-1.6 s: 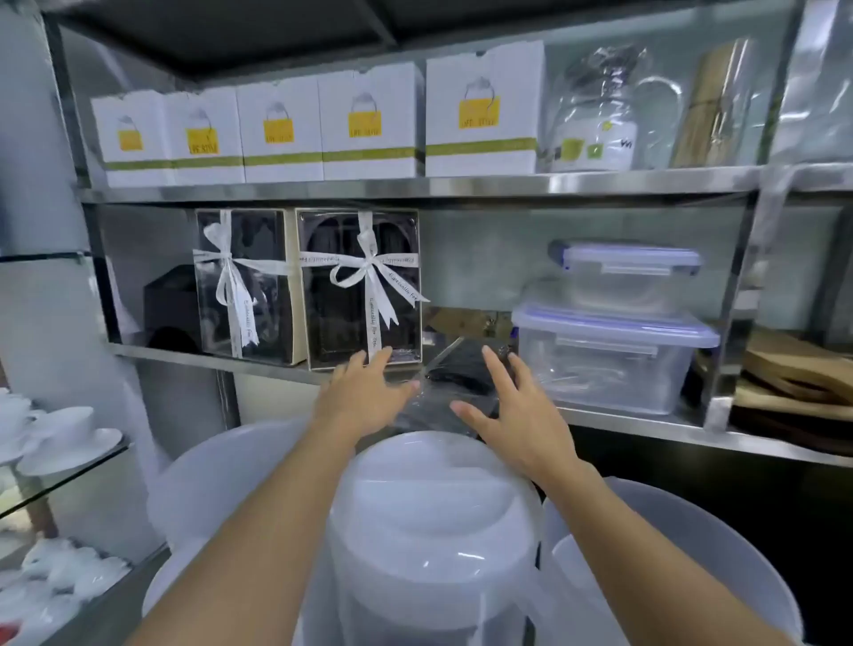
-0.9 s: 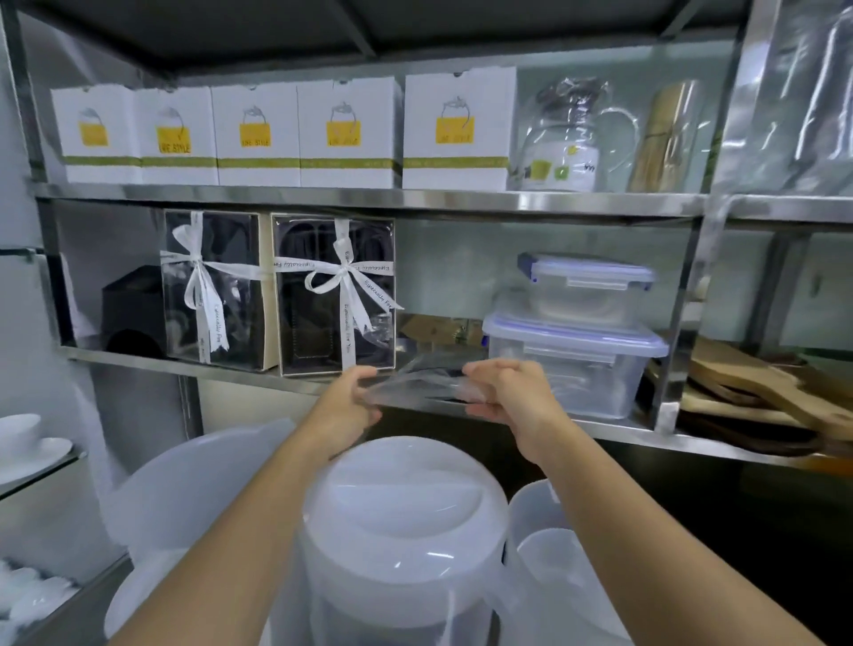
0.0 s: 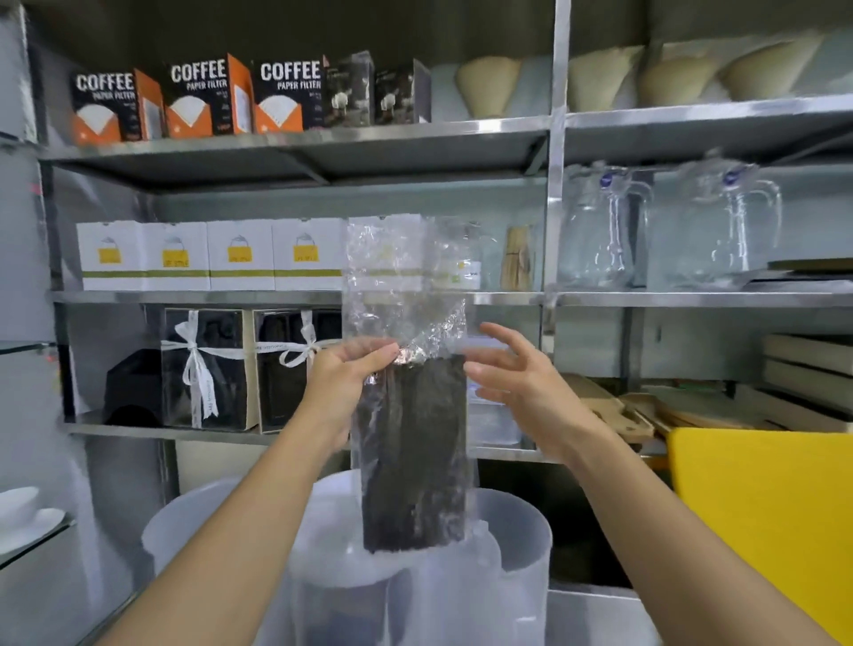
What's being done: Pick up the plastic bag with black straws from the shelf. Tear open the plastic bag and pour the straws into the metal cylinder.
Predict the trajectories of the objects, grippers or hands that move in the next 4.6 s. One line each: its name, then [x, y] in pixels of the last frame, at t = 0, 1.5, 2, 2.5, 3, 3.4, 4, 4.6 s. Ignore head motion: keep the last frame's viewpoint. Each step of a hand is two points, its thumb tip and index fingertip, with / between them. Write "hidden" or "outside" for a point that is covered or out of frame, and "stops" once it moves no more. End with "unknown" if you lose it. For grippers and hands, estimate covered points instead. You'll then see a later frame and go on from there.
clear plastic bag: [409, 380] outside outside outside outside outside outside outside
bunch of black straws: [414, 453] outside outside outside outside outside outside outside
left hand: [398, 348]/[400, 343] outside outside outside outside outside/[723, 510] outside outside/[687, 512]
right hand: [461, 367]/[469, 329] outside outside outside outside outside outside outside

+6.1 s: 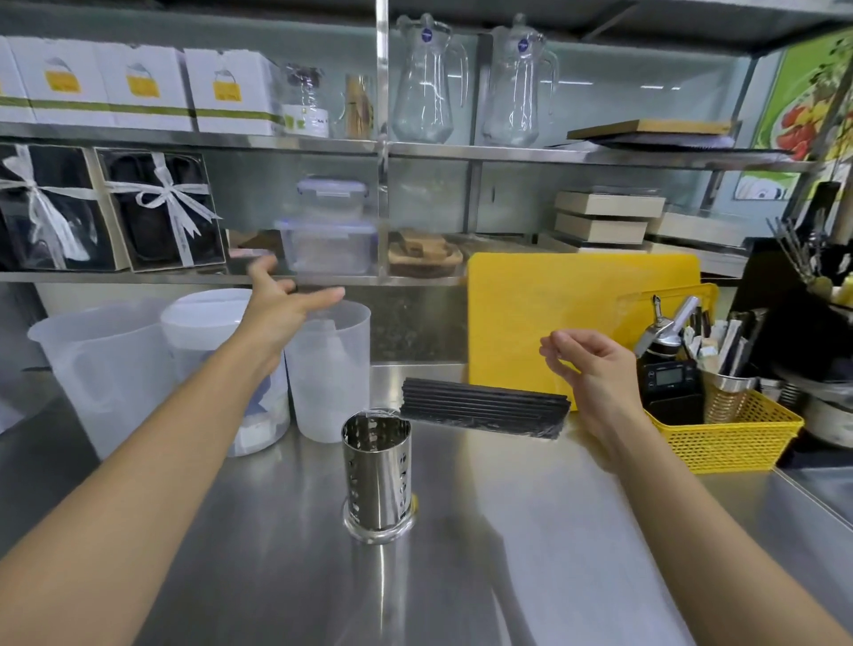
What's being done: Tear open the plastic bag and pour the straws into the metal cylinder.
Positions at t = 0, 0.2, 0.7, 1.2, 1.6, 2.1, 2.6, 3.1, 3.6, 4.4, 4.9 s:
clear plastic bag: [426, 340] [445, 340] [481, 357] [499, 362] [475, 357] [440, 321] [372, 314] [362, 309] [354, 312] [382, 230] [529, 321]
bunch of black straws: [484, 406] [498, 410] [523, 426] [521, 446] [517, 426] [489, 382] [384, 415] [380, 429] stops
left hand: [342, 289]/[285, 257] [390, 284]/[302, 175] [529, 297]/[527, 282] [548, 287]/[536, 292] [509, 269]/[504, 275] [403, 248]/[412, 247] [286, 283]/[290, 283] [277, 287]/[282, 288] [287, 314]/[284, 304] [285, 247]/[287, 248] [444, 348]/[436, 346]
right hand: [555, 334]/[550, 335] [561, 338]/[556, 340] [578, 350]/[575, 353] [588, 404]/[586, 401] [588, 380]/[587, 384] [525, 297]/[526, 297] [411, 248]/[415, 245] [438, 245]/[440, 239] [447, 305]/[447, 299] [477, 237]/[473, 240] [631, 336]/[633, 336]

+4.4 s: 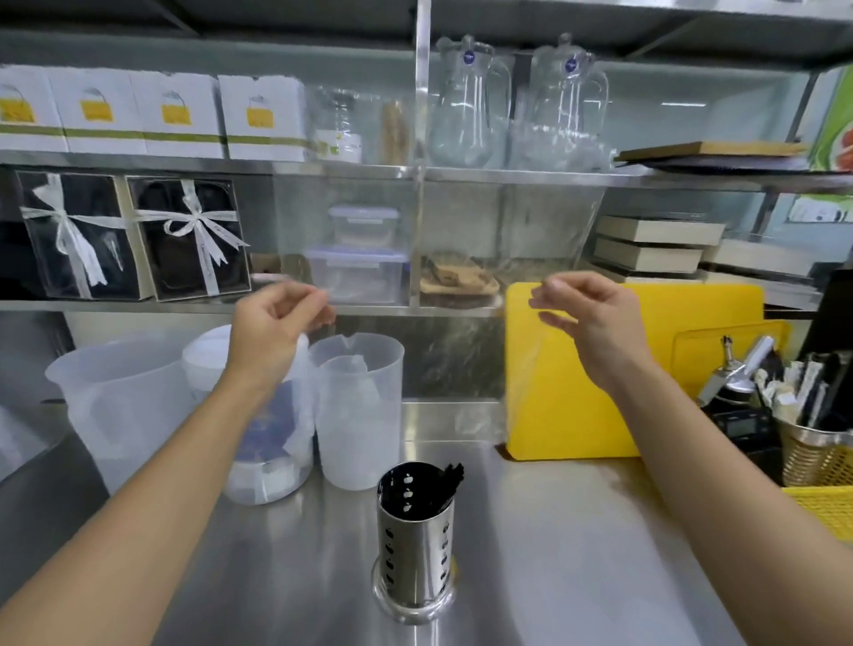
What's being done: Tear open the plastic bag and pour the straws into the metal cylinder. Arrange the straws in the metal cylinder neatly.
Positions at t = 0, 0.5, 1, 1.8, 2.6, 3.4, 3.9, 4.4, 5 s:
clear plastic bag: [433, 273] [599, 376] outside [601, 612] stops
left hand: [324, 293]/[328, 295] [502, 407]/[492, 405] [537, 605]/[523, 583] [485, 474]/[487, 471] [442, 483]/[436, 456] [426, 465]/[412, 423] [415, 459]/[415, 445] [419, 458]/[410, 437] [412, 397]/[413, 388]
right hand: [543, 282]/[540, 286] [723, 397]/[726, 397] [761, 618]/[759, 622] [560, 487]/[560, 479] [435, 472]/[436, 474] [432, 467]/[431, 452] [420, 457]/[421, 454] [411, 447]/[405, 439] [402, 385]/[402, 377]

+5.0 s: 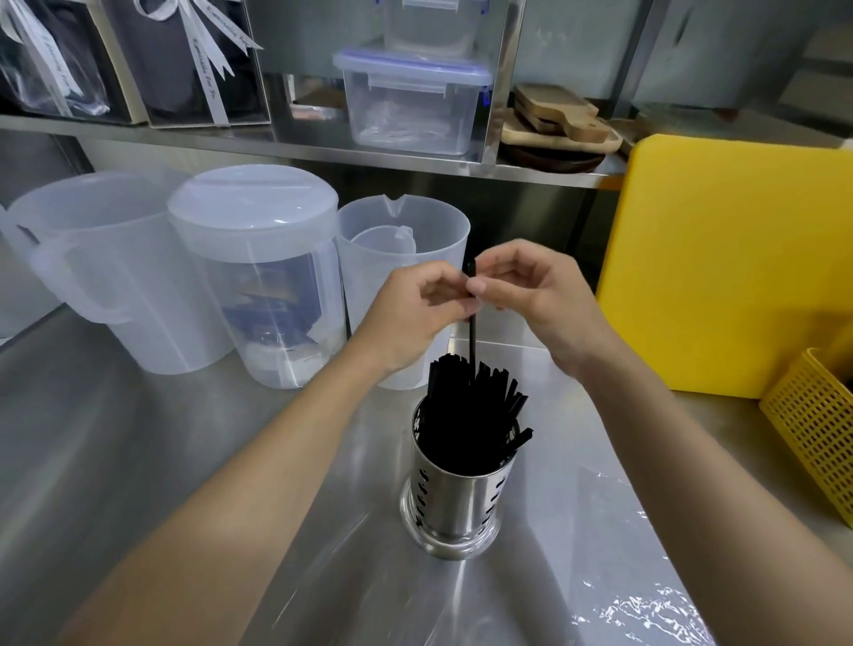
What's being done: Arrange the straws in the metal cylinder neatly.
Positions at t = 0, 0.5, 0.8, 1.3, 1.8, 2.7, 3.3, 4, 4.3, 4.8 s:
bunch of black straws: [468, 418] [468, 418] [468, 418] [468, 418] [468, 418] [476, 424] [477, 426] [486, 423] stops
single black straw: [472, 326] [426, 275] [455, 301] [539, 336] hidden hidden hidden hidden hidden hidden
pair of black straws: hidden hidden hidden hidden hidden hidden hidden [407, 287] [449, 310] [502, 332]
left hand: [480, 302]/[483, 290] [388, 243]/[391, 241] [395, 283]/[397, 277] [452, 384]/[439, 364] [447, 389]/[443, 390] [463, 400]/[447, 401] [457, 390]/[457, 394] [373, 233]/[386, 238] [387, 289]/[396, 287] [410, 354]/[414, 370]
right hand: [467, 283]/[469, 270] [506, 324]/[472, 282] [505, 338]/[494, 301] [526, 291]/[541, 324] [483, 338]/[483, 346] [468, 362]/[466, 363] [457, 361]/[457, 366] [496, 332]/[485, 315] [475, 348]/[476, 297] [535, 292]/[526, 310]

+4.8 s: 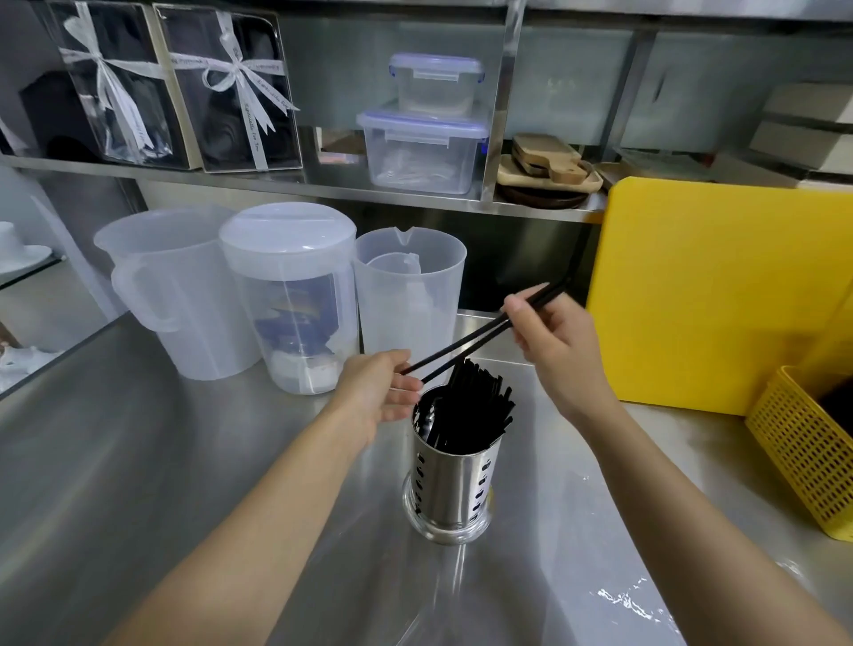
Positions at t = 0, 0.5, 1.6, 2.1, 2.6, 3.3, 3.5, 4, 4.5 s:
pair of black straws: [482, 333] [498, 340] hidden hidden hidden hidden hidden hidden hidden
single black straw: hidden hidden hidden hidden hidden hidden [440, 347] [436, 290] [507, 347]
left hand: [410, 354]/[413, 367] [414, 358]/[421, 362] [458, 382]/[464, 364] [454, 384]/[457, 350] [442, 384]/[451, 356] [456, 371]/[456, 349] [452, 320]/[454, 302] [373, 257]/[372, 251] [405, 324]/[405, 330]
right hand: [504, 299]/[496, 312] [510, 306]/[507, 322] [461, 377]/[459, 366] [445, 372]/[443, 357] [451, 375]/[449, 368] [444, 356]/[449, 355] [455, 312]/[453, 306] [479, 336]/[462, 281] [503, 310]/[509, 332]

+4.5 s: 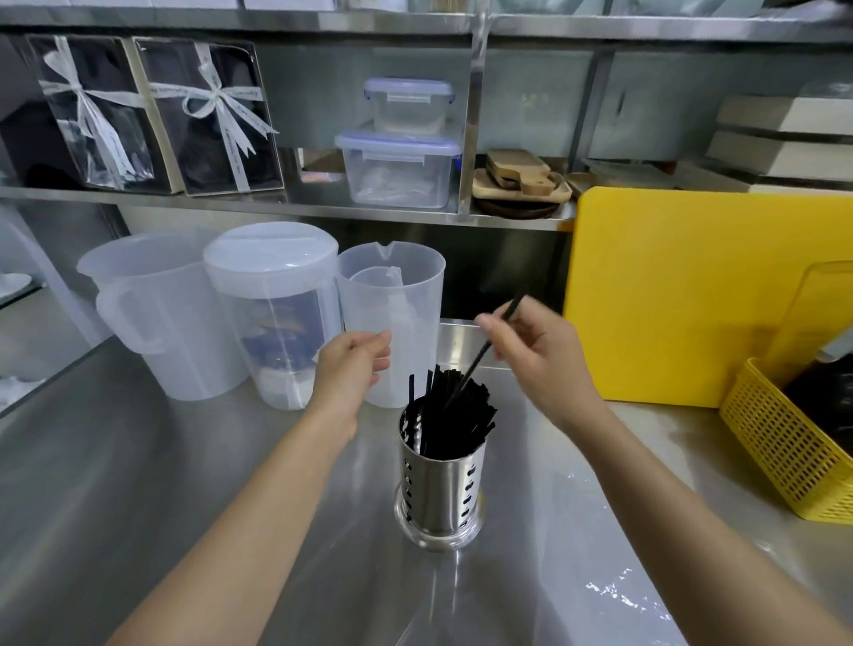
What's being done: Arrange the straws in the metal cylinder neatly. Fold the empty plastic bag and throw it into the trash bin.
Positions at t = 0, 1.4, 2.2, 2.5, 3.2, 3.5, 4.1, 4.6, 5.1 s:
clear plastic bag: [633, 573] outside outside outside outside outside outside outside outside
left hand: [387, 335]/[387, 341] [583, 627]/[530, 559] [583, 618]/[583, 628] [554, 611]/[573, 609] [554, 581]/[566, 582] [558, 627]/[552, 572] [582, 586]/[567, 564] [567, 630]/[576, 627] [518, 642]/outside
right hand: [477, 317]/[484, 337] outside outside outside outside outside outside outside outside

